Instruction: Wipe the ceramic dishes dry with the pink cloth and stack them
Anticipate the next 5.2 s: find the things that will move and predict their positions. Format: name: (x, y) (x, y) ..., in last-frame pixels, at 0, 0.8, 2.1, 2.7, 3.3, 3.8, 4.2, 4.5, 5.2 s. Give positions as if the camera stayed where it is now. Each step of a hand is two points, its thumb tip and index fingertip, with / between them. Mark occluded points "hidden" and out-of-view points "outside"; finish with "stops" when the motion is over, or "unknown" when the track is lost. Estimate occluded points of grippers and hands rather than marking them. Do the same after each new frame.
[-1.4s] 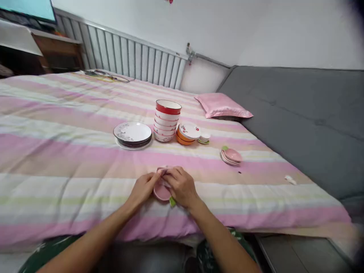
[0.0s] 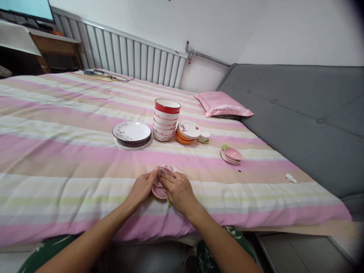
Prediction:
pink peach-shaped dish with green leaf: (162, 187) (162, 183) (165, 189) (167, 188) (168, 188) (167, 184) (166, 184) (163, 186) (165, 180)
pink cloth: (167, 174) (174, 174) (168, 174) (174, 180) (182, 188) (186, 183) (174, 180) (164, 182) (168, 186)
left hand: (159, 169)/(163, 180) (158, 169)/(158, 185) (167, 181)/(167, 178) (167, 180)/(168, 174) (167, 178)/(167, 182) (164, 173)/(165, 183) (158, 168)/(167, 181) (156, 167)/(167, 180) (160, 169)/(161, 186)
right hand: (165, 185)/(157, 178) (158, 191)/(154, 191) (170, 174)/(164, 169) (173, 172)/(170, 169) (178, 178)/(176, 178) (184, 172)/(184, 168) (171, 172)/(171, 167) (164, 177)/(161, 169) (163, 203)/(157, 205)

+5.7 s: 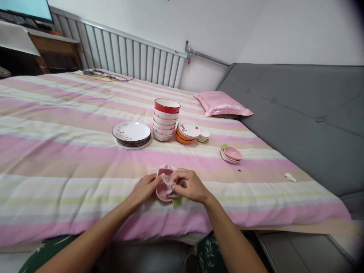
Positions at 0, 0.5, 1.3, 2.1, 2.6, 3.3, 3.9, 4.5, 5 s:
pink peach-shaped dish with green leaf: (165, 186) (163, 177) (164, 180) stops
pink cloth: (171, 186) (191, 178) (170, 184) (165, 180) (166, 182) (167, 183) (169, 180) (166, 180) (166, 183)
left hand: (165, 174)/(164, 185) (155, 169)/(157, 178) (162, 171)/(167, 170) (162, 172)/(166, 172) (162, 172)/(164, 181) (161, 171)/(160, 182) (163, 172)/(166, 171) (162, 172)/(166, 176) (162, 172)/(163, 181)
right hand: (174, 187)/(172, 186) (204, 156)/(204, 157) (171, 177)/(168, 172) (163, 186)/(156, 179) (167, 182)/(168, 185) (175, 193)/(156, 191) (169, 187)/(156, 180) (169, 182)/(163, 179) (168, 190)/(158, 189)

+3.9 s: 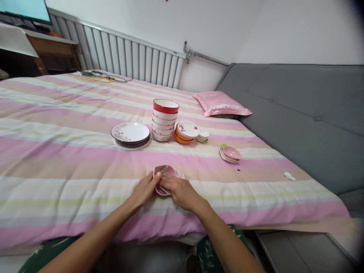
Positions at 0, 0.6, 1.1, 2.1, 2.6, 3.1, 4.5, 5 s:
pink peach-shaped dish with green leaf: (164, 178) (163, 180) (165, 179) (166, 181) (167, 182) (167, 185) (168, 186) (163, 194)
pink cloth: (168, 180) (165, 180) (165, 183) (172, 170) (175, 171) (162, 172) (180, 186) (171, 179)
left hand: (161, 173)/(165, 171) (161, 172)/(165, 177) (161, 173)/(162, 182) (166, 183)/(166, 169) (167, 186)/(163, 170) (174, 194)/(169, 176) (166, 183)/(164, 171) (165, 181)/(169, 179)
right hand: (168, 188)/(155, 181) (168, 182)/(162, 180) (167, 190)/(157, 190) (176, 173)/(169, 169) (174, 170)/(172, 163) (169, 176)/(161, 170) (176, 176)/(176, 180) (169, 179)/(166, 177)

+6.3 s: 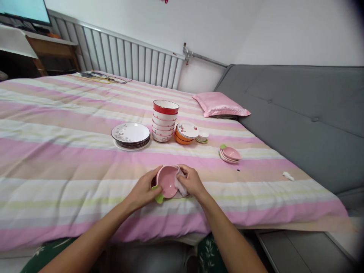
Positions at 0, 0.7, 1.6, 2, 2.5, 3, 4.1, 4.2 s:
left hand: (162, 188)/(165, 167) (161, 180)/(160, 172) (152, 187)/(154, 182) (157, 183)/(158, 178) (170, 186)/(167, 179) (169, 183)/(166, 173) (170, 185)/(170, 172) (170, 184)/(169, 171)
right hand: (179, 176)/(172, 167) (176, 179)/(170, 173) (175, 177)/(168, 170) (175, 177)/(168, 170) (176, 174)/(174, 172) (175, 170)/(174, 167) (180, 167)/(181, 168) (180, 166)/(182, 167)

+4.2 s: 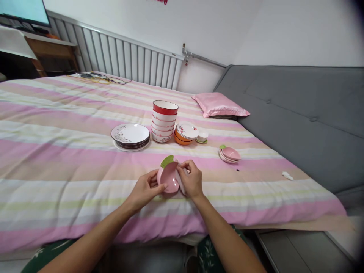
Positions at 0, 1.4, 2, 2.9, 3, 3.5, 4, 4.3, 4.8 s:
pink peach-shaped dish with green leaf: (169, 177) (140, 154) (154, 165) (139, 135) (139, 134) (136, 132) (133, 129) stops
pink cloth: (181, 181) (165, 183) stops
left hand: (170, 184)/(169, 171) (139, 159)/(140, 164) (151, 167)/(150, 175) (131, 162)/(138, 166) (131, 163)/(138, 166) (133, 164)/(140, 168) (136, 164)/(142, 168) (146, 165)/(149, 169) (156, 167)/(155, 168)
right hand: (180, 167)/(182, 168) (172, 175)/(172, 177) (169, 170)/(169, 182) (143, 138)/(146, 138) unknown

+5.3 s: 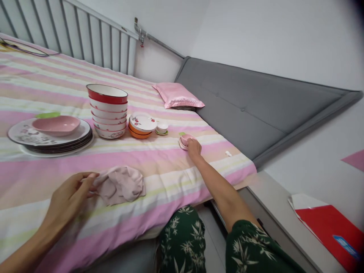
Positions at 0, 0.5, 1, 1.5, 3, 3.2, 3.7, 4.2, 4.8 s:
pink cloth: (120, 185) (120, 185) (120, 185) (117, 186) (104, 190) (99, 192) (99, 192) (121, 185) (83, 199)
pink peach-shaped dish with green leaf: (187, 140) (132, 140) (87, 172) (77, 170) (26, 166) (32, 166) (107, 188) (103, 189) (93, 190)
left hand: (97, 176)/(98, 177) (84, 172)/(89, 172) unknown
right hand: (185, 142)/(187, 140) (135, 152)/(131, 149) (99, 186)/(90, 179) (127, 176)/(123, 172) (57, 243)/(39, 241) (56, 245)/(48, 245) (150, 167)/(156, 164) (141, 168)/(144, 159) (111, 181)/(114, 168)

